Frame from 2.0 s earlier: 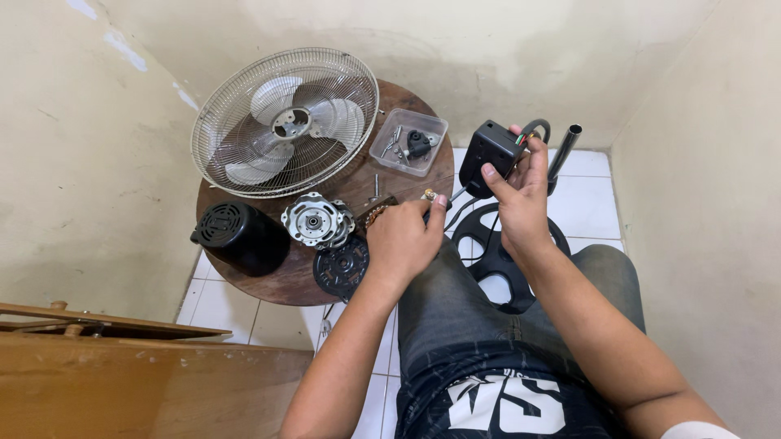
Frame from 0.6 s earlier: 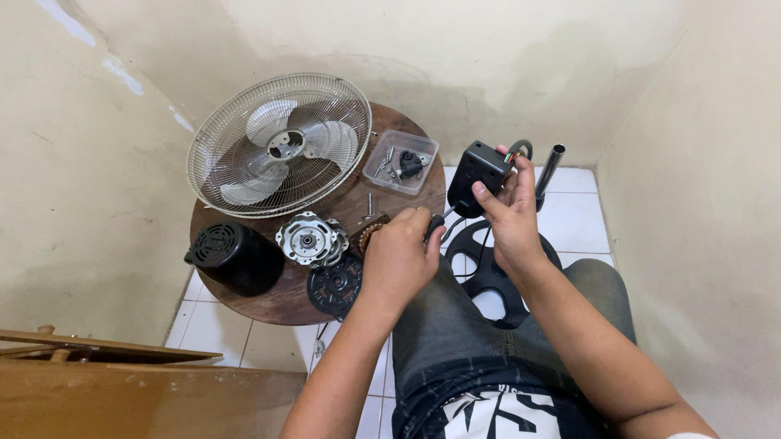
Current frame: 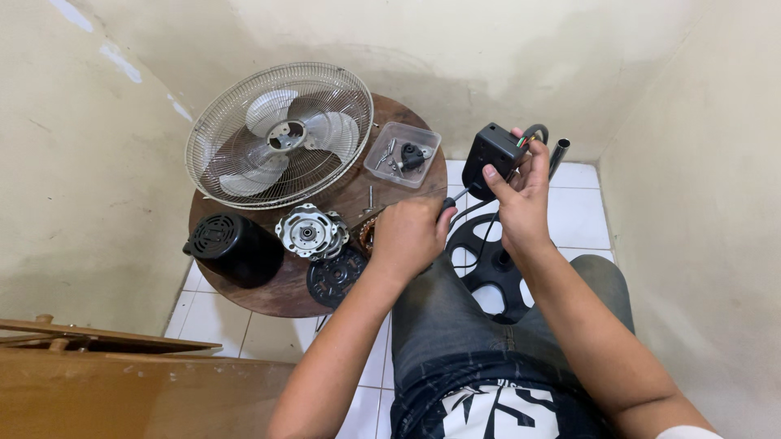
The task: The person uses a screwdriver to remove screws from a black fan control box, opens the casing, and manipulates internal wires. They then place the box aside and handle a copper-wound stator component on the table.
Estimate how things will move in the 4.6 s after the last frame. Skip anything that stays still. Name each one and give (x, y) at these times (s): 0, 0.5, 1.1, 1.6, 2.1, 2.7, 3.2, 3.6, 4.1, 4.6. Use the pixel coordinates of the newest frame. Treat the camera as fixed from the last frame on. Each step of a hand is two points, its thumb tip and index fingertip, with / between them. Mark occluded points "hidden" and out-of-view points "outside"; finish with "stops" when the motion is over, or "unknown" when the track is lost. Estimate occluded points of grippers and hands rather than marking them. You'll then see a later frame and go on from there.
black fan control box: (493, 161) (489, 161) (491, 159) (490, 165) (488, 168) (479, 177) (486, 167) stops
black-handled screwdriver: (447, 205) (443, 207) (446, 204) (449, 209) (448, 214) (434, 223) (443, 213) stops
left hand: (457, 211)/(438, 216) (451, 202)/(446, 201) (458, 205)/(453, 201) (458, 219)/(450, 199) (456, 216)/(448, 216) (443, 215)/(433, 225) (438, 225)/(441, 200) (445, 210)/(434, 222) (457, 215)/(438, 223) (454, 218)/(435, 220)
right hand: (485, 169)/(519, 133) (485, 169)/(514, 129) (492, 162)/(504, 142) (490, 166)/(499, 150) (482, 173)/(491, 156) (468, 188)/(480, 168) (480, 174)/(491, 155) (479, 178)/(492, 156) (484, 172)/(498, 149) (487, 174)/(495, 156)

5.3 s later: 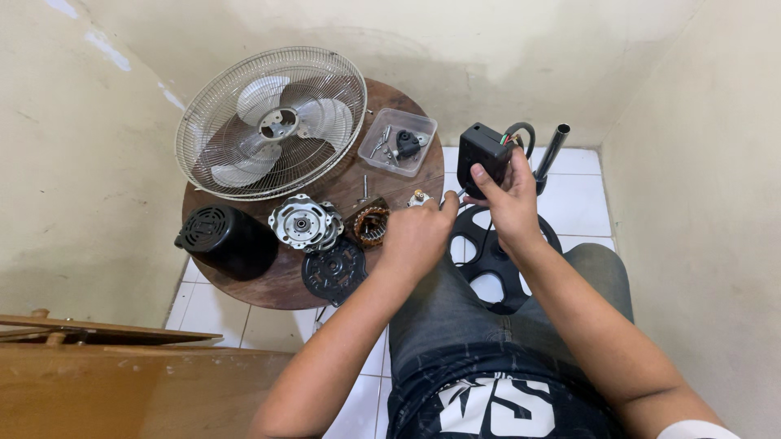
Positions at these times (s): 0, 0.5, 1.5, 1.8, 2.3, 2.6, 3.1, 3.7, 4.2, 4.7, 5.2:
black fan control box: (484, 159) (483, 160) (481, 163) (480, 158) (476, 159) (477, 161) (476, 156) (476, 156) (484, 152) (493, 158) (508, 186)
black-handled screwdriver: (444, 207) (443, 211) (442, 214) (447, 210) (435, 207) (434, 207) (438, 200) (435, 200) (445, 196) (439, 203) (469, 189)
left hand: (443, 217)/(447, 197) (453, 214)/(462, 210) (447, 206)/(463, 201) (440, 227)/(450, 196) (443, 198)/(436, 198) (447, 203)/(455, 205) (434, 218)/(439, 190) (442, 194)/(448, 195) (440, 210)/(447, 182) (433, 215)/(436, 202) (501, 206)/(483, 162)
right hand: (475, 165)/(483, 149) (474, 169)/(485, 146) (471, 175)/(484, 153) (470, 172)/(486, 143) (468, 176)/(482, 145) (468, 182)/(485, 145) (466, 181)/(481, 145) (467, 178)/(479, 149) (473, 173)/(485, 148) (491, 167)/(498, 145) (515, 191)/(508, 161)

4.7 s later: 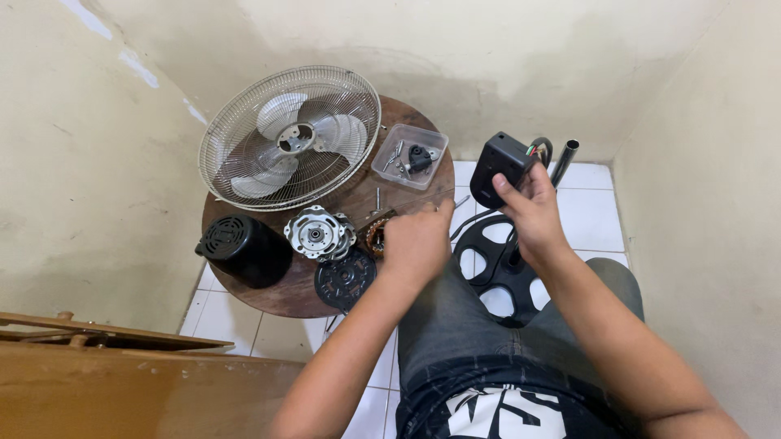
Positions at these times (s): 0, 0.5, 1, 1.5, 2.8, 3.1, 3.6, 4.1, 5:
black fan control box: (500, 169) (515, 197) (512, 188) (522, 201) (520, 181) (533, 166) (526, 173) (509, 180) (502, 181)
black-handled screwdriver: (447, 213) (476, 199) (476, 187) (484, 199) (477, 186) (463, 192) (480, 195) (462, 200) (458, 199)
left hand: (440, 225)/(444, 212) (508, 216)/(489, 173) (503, 201)/(490, 157) (514, 217)/(502, 169) (502, 191)/(495, 160) (460, 200)/(467, 178) (486, 201)/(481, 179) (467, 196)/(481, 199) (460, 216)/(464, 189)
right hand: (498, 178)/(505, 157) (522, 201)/(515, 172) (570, 184)/(586, 145) (561, 215)/(568, 187) (509, 213)/(515, 168) (520, 195)/(539, 152) (511, 204)/(531, 154) (500, 207)/(522, 175) (486, 210)/(514, 170)

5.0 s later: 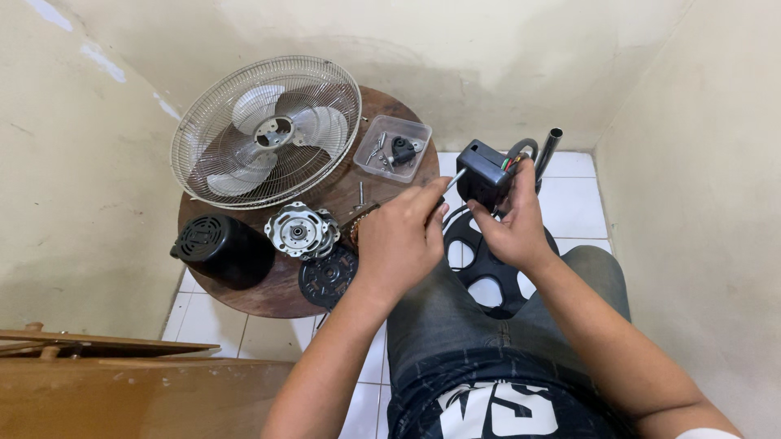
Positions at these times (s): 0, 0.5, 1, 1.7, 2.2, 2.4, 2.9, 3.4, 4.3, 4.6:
black fan control box: (484, 174) (488, 169) (488, 168) (500, 159) (501, 163) (500, 164) (498, 164) (491, 164) (510, 157) (514, 154)
black-handled screwdriver: (441, 194) (438, 190) (440, 191) (446, 186) (449, 199) (446, 197) (448, 198) (441, 190) (453, 185) (457, 207)
left hand: (443, 211)/(447, 183) (440, 200)/(428, 175) (433, 201)/(429, 191) (442, 199)/(438, 195) (446, 205)/(469, 209) (452, 202)/(466, 198) (455, 203)/(452, 187) (450, 199)/(440, 201) (450, 197)/(454, 173) (456, 215)/(459, 193)
right hand: (469, 203)/(496, 163) (471, 199)/(498, 143) (485, 177)/(493, 142) (488, 174)/(505, 135) (489, 185)/(510, 141) (487, 185)/(507, 141) (487, 183)/(504, 141) (479, 180)/(493, 140) (516, 154)/(518, 134) (532, 147)/(523, 131)

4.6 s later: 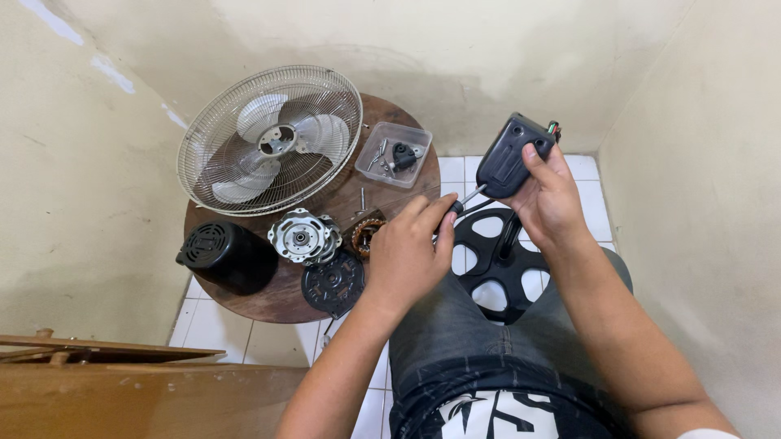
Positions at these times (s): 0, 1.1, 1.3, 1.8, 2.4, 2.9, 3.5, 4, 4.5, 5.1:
black fan control box: (512, 155) (488, 166) (485, 168) (483, 169) (485, 167) (490, 169) (491, 165) (493, 164) (502, 159) (486, 162)
black-handled screwdriver: (454, 209) (444, 216) (442, 215) (443, 216) (446, 211) (445, 219) (445, 215) (448, 212) (449, 216) (443, 194)
left hand: (453, 217)/(456, 195) (450, 218)/(447, 208) (448, 212)/(462, 215) (452, 222)/(448, 204) (454, 219)/(455, 193) (446, 225)/(448, 209) (449, 212)/(465, 212) (445, 230)/(456, 190) (450, 233)/(450, 205) (447, 200)/(444, 189)
right hand: (530, 148)/(521, 132) (487, 178)/(496, 145) (481, 184)/(493, 147) (481, 186)/(490, 150) (481, 184)/(492, 148) (493, 179)/(500, 149) (492, 176)/(501, 146) (489, 177)/(498, 143) (501, 165)/(514, 127) (477, 177)/(488, 135)

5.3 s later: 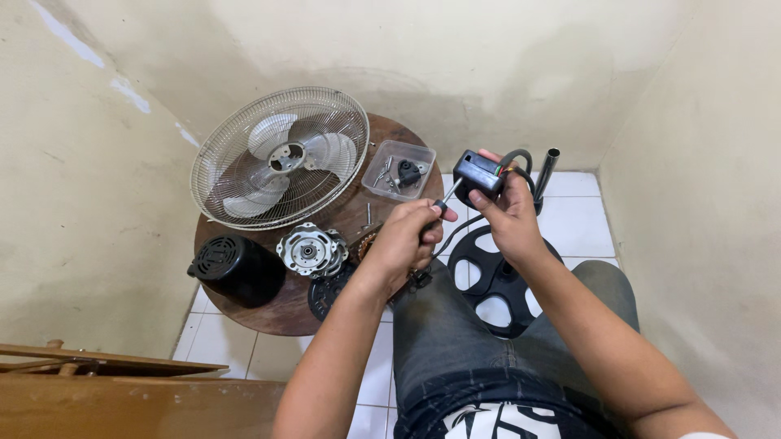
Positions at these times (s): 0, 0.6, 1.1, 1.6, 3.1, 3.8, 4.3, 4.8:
left hand: (435, 210)/(449, 221) (442, 223)/(434, 204) (440, 217)/(462, 213) (434, 234)/(432, 190) (450, 211)/(445, 198) (451, 211)/(435, 222) (454, 215)/(444, 205) (457, 211)/(458, 190)

